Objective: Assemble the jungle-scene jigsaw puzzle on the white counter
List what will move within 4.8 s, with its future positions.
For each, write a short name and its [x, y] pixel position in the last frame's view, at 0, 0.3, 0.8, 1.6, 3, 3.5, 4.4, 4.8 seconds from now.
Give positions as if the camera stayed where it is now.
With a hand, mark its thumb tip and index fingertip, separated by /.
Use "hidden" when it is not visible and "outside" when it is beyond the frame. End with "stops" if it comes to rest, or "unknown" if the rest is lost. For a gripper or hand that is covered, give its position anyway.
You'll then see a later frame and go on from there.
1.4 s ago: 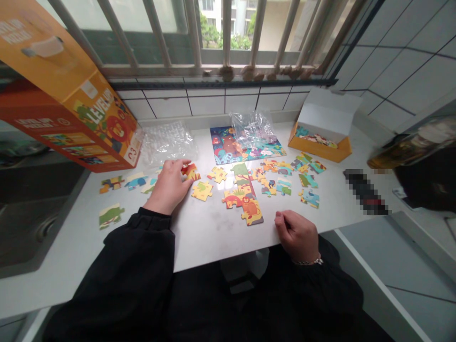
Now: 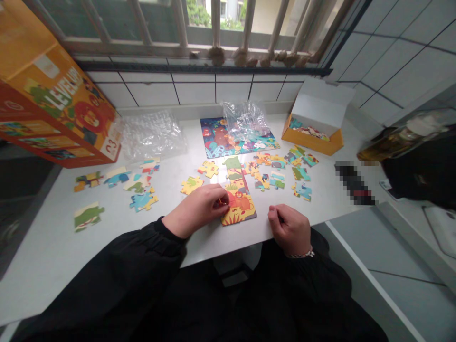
yellow puzzle piece with green plant: [192, 186] [192, 186] [192, 186] [192, 186] [192, 186] [181, 179] hidden hidden
left hand: [224, 206]/[224, 207] [233, 212]/[233, 211] [236, 215]/[235, 213] [236, 215]/[235, 212] [187, 185]/[184, 178] [189, 185]/[179, 176] [203, 177]/[200, 173] [201, 181]/[197, 178]

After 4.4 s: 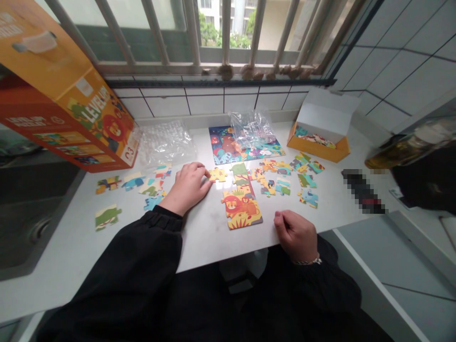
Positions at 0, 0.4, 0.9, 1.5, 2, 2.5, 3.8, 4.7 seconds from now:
yellow puzzle piece with small red patch: [217, 176] [215, 178] [213, 180] [209, 191] [213, 198] [217, 200] stops
left hand: [212, 181]/[209, 178] [210, 186]/[206, 182] [206, 185]/[210, 178] [212, 199]/[210, 185] [216, 208]/[213, 191] [220, 208]/[216, 192] [225, 204]/[224, 200] [188, 183]/[185, 176]

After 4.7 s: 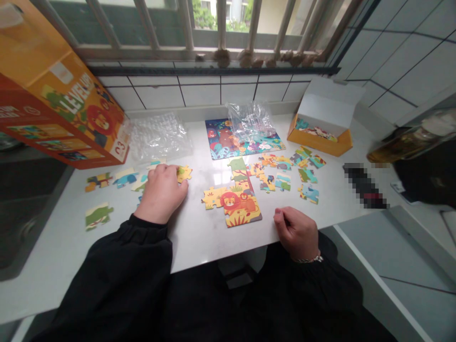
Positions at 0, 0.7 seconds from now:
left hand: [183, 180]/[179, 172] [200, 178]/[197, 173]

